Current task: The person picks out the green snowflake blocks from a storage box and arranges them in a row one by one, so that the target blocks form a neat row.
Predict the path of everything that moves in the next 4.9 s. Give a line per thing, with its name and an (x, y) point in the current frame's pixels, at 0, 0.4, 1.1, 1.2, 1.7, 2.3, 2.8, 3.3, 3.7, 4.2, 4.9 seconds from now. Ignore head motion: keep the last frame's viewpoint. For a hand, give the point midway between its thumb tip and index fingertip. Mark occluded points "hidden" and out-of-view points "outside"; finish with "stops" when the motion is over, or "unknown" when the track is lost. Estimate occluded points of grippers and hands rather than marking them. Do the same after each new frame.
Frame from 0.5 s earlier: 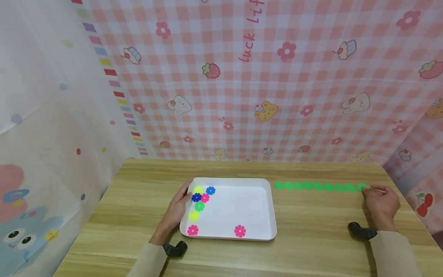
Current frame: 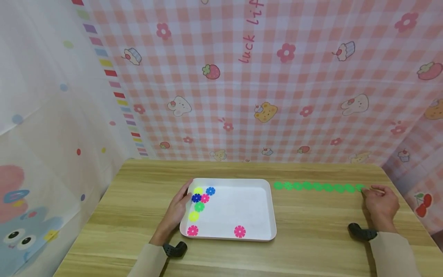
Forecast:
green snowflake block: (199, 207) (199, 207) (199, 207) (199, 207) (199, 207) (199, 207) (199, 207) (200, 208) (200, 209) (199, 208) (214, 199)
right hand: (360, 187) (354, 184) (287, 177) (275, 180) (224, 197) (201, 205) (201, 204) (201, 205) (201, 205) (201, 205) (212, 197)

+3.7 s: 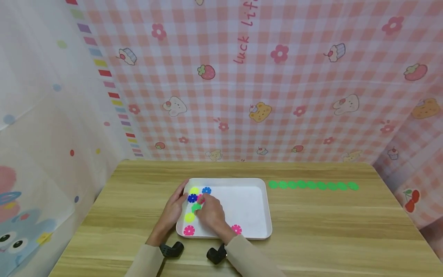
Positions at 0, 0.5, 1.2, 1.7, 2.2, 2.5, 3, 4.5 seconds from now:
green snowflake block: (196, 209) (195, 208) (210, 199) (233, 190) (271, 184) (300, 181) (347, 180) hidden
right hand: (197, 205) (197, 205) (209, 196) (231, 187) (268, 181) (295, 177) (338, 177) unknown

